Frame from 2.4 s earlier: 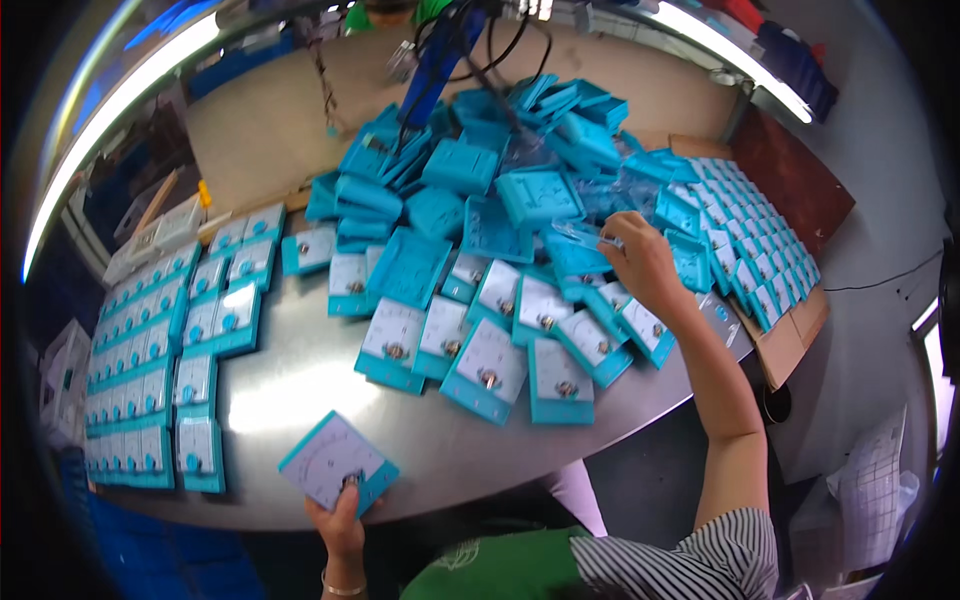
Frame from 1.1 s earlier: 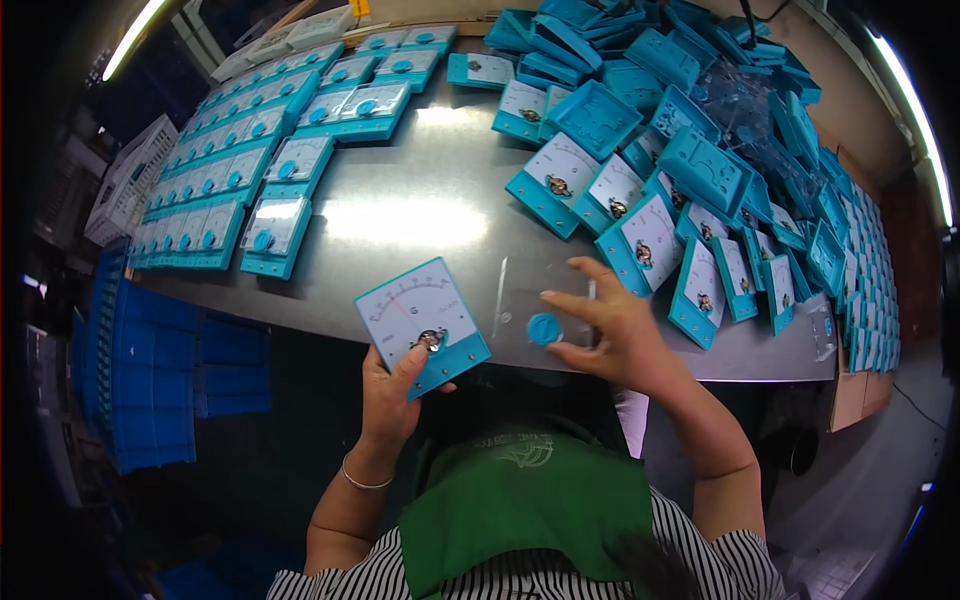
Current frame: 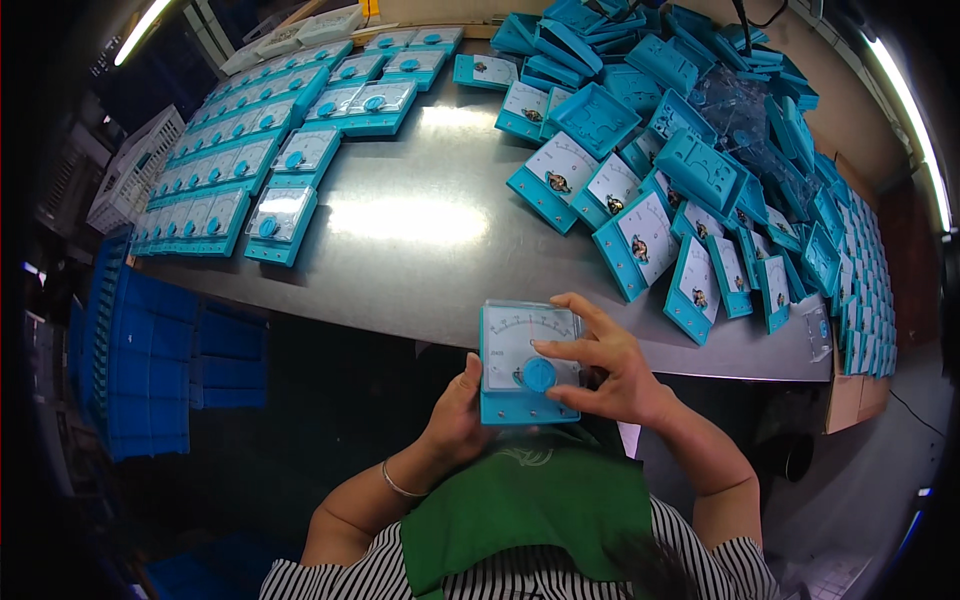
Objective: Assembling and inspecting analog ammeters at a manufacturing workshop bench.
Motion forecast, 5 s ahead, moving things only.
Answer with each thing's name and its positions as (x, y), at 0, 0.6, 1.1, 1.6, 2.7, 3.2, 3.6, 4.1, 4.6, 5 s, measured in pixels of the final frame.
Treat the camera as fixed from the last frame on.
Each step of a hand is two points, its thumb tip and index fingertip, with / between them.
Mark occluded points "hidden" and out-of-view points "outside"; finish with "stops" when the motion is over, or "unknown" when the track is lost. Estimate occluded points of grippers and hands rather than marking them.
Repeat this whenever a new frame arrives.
teal ammeter with white dial: (528, 364) (536, 381) (530, 384) (515, 385) (492, 365) (501, 375) (503, 381) (517, 340) stops
clear cover with teal knob: (533, 348) (542, 368) (536, 379) (562, 364) (571, 377) (580, 378) (584, 377) (586, 339) (580, 342) (577, 354)
left hand: (466, 353)/(525, 354) (488, 370)/(538, 382) (497, 364)/(535, 368) (507, 430)/(512, 373) (457, 355)/(474, 339) (452, 355)/(474, 344) (460, 350)/(481, 341) (477, 328)/(485, 312) (475, 322)/(482, 322) (475, 323)/(479, 337)
right hand: (554, 392)/(541, 349) (561, 411)/(551, 367) (552, 421)/(541, 385) (575, 422)/(575, 365) (582, 423)/(581, 375) (586, 426)/(588, 377) (586, 428)/(591, 376) (592, 397)/(598, 344) (590, 395)/(592, 340) (585, 404)/(588, 350)

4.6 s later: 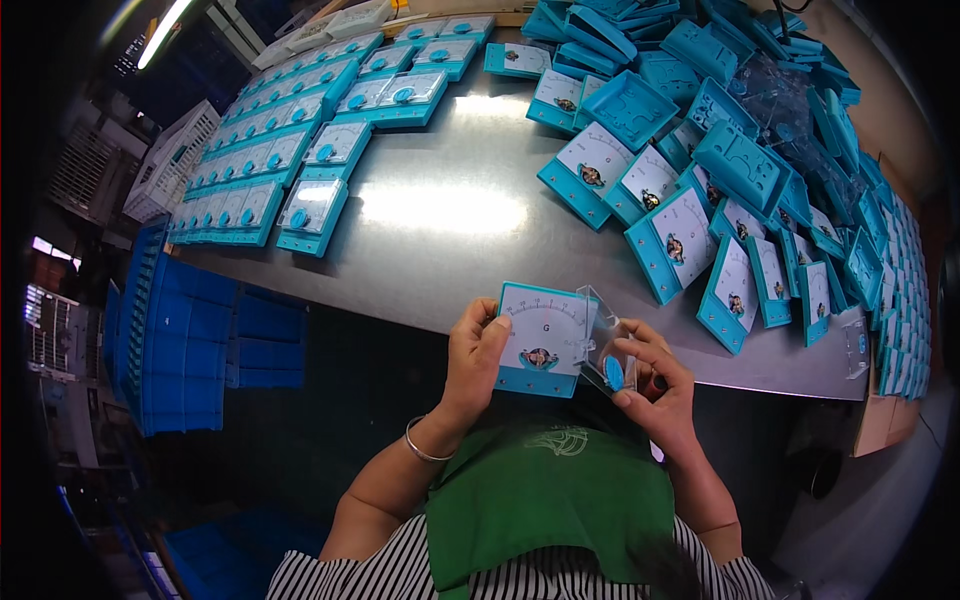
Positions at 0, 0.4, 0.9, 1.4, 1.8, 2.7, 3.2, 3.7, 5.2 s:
teal ammeter with white dial: (540, 340) (540, 345) (538, 344) (526, 348) (530, 350) (507, 320) (512, 288) (513, 285) (483, 263)
clear cover with teal knob: (606, 345) (603, 357) (606, 360) (611, 361) (608, 361) (621, 333) (619, 339) (609, 305) (598, 291)
left hand: (500, 318)/(508, 319) (501, 319)/(505, 334) (504, 309)/(514, 329) (493, 302)/(498, 312) (500, 307)/(495, 322) (474, 251)/(470, 285) (475, 227)/(476, 212) (494, 274)/(468, 227) (440, 245)/(436, 209)
right hand: (612, 401)/(619, 344) (607, 409)/(614, 354) (609, 415)/(620, 359) (617, 418)/(628, 362) (614, 419)/(625, 362) (624, 392)/(641, 336) (621, 392)/(639, 341) (605, 354)/(620, 302) (610, 356)/(623, 319)

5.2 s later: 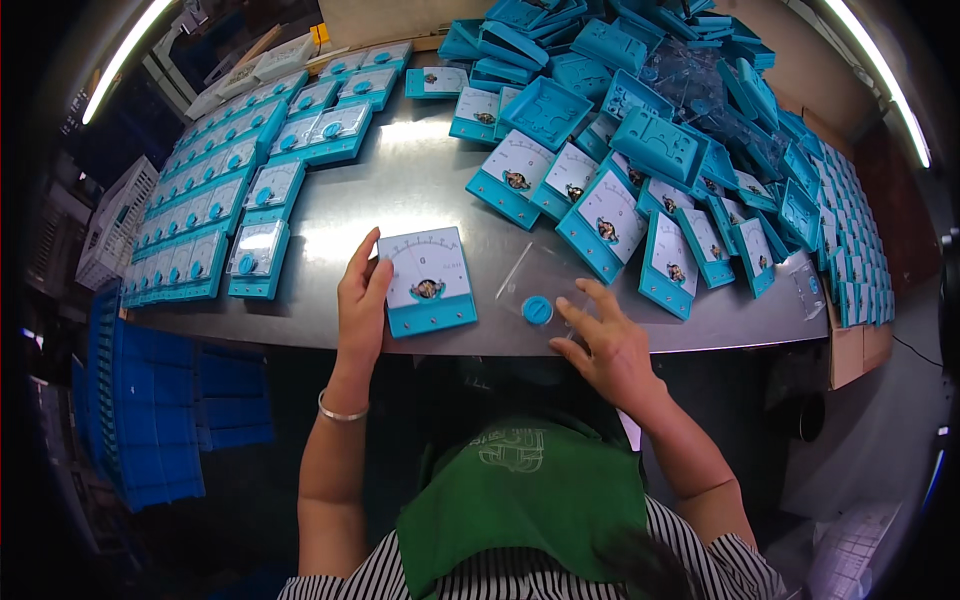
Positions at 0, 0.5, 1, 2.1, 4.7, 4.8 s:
clear cover with teal knob: (540, 286) (546, 326) (535, 367) (534, 377) hidden hidden
left hand: (384, 269)/(376, 235) (431, 348)/(427, 326) (492, 361)/(494, 367) (481, 377)/(494, 373) (423, 363)/(420, 355) (454, 407)/(455, 404)
right hand: (564, 345)/(570, 308) (563, 374)/(553, 296) (557, 411)/(545, 339) unknown

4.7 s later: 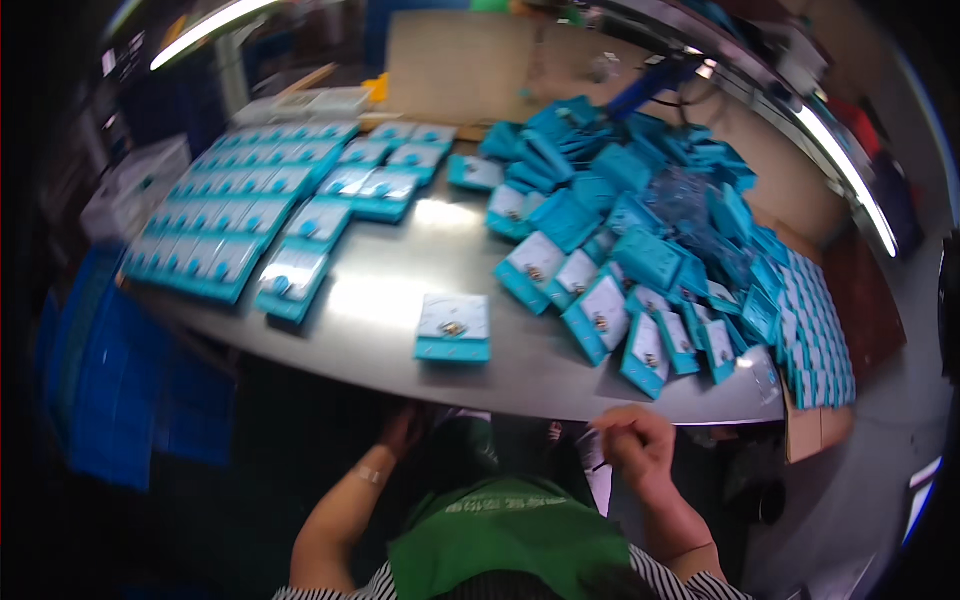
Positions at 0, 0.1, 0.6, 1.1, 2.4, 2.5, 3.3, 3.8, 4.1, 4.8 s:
teal ammeter with white dial: (453, 328) (453, 328) (453, 328) (453, 328) (428, 362) (429, 364) (507, 410) (536, 417) (525, 415) (521, 433)
clear cover with teal knob: hidden hidden (557, 282) (688, 205) hidden hidden hidden hidden hidden hidden
clear cover with teal knob: (759, 376) (759, 376) (759, 376) (759, 376) (525, 375) (526, 376) (529, 381) (538, 401) (525, 405) (521, 424)
left hand: (413, 419)/(412, 410) (442, 461)/(442, 458) (549, 294)/(561, 280) (664, 228)/(665, 196) (395, 379)/(396, 365) (395, 383)/(396, 368) (452, 396)/(493, 398) (481, 402)/(527, 409) (514, 433)/(517, 416) (510, 457)/(514, 434)
right hand: (604, 442)/(588, 431) (594, 513)/(568, 500) (700, 552)/(723, 557) (746, 406)/(752, 393) (533, 415)/(538, 364) (534, 414)/(539, 364) (548, 419)/(545, 370) (554, 433)/(545, 390) (549, 447)/(543, 399) (557, 433)/(542, 427)

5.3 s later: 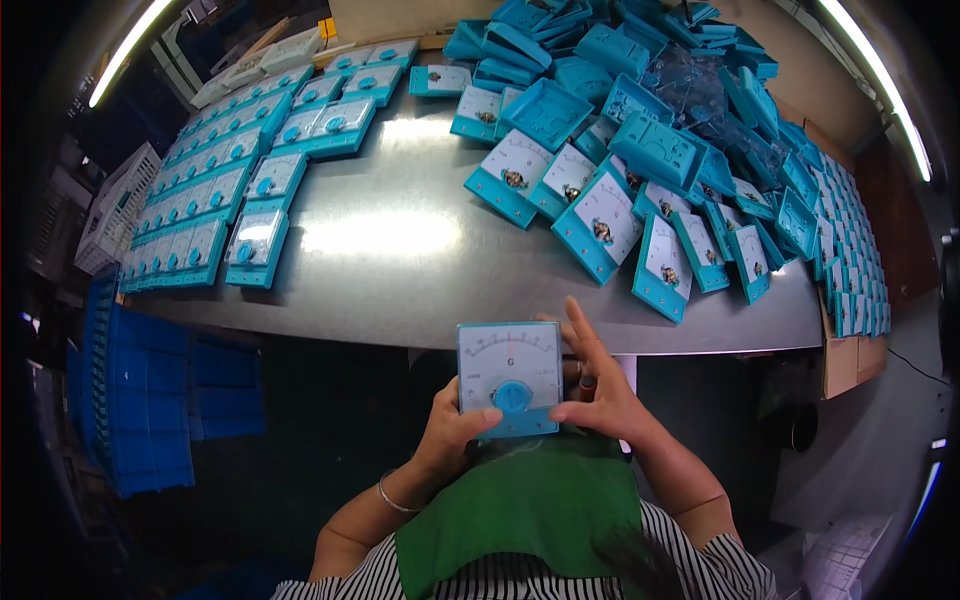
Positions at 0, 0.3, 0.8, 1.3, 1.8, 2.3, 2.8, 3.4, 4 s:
teal ammeter with white dial: (510, 379) (522, 305) (474, 329) (438, 319) (441, 342) (437, 335) (375, 251) (320, 194) (320, 194)
clear cover with teal knob: (510, 367) (510, 312) (444, 328) (422, 325) (424, 347) (421, 339) (368, 245) (322, 184) (322, 184)
teal plastic back shell: (658, 151) (658, 151) (646, 144) (493, 327) (483, 346) (475, 339) (394, 263) (312, 226) (312, 226)
teal ammeter with white dial: (509, 175) (509, 175) (509, 175) (509, 175) (509, 175) (509, 175) (509, 175) (517, 182) (504, 335)
left hand: (497, 416)/(502, 375) (498, 369)/(428, 275) (457, 349)/(438, 261) (481, 376)/(439, 270) (497, 396)/(448, 294) (491, 394)/(443, 287) (398, 296)/(372, 218) (490, 187)/(476, 182) (493, 353)/(503, 329)
right hand: (544, 415)/(555, 320) (538, 366)/(553, 346) (645, 177)/(661, 128) (522, 373)/(522, 267) (494, 402)/(509, 301) (487, 397)/(506, 302) (496, 340)/(485, 290) (546, 362)/(523, 343) (631, 263)/(611, 227)

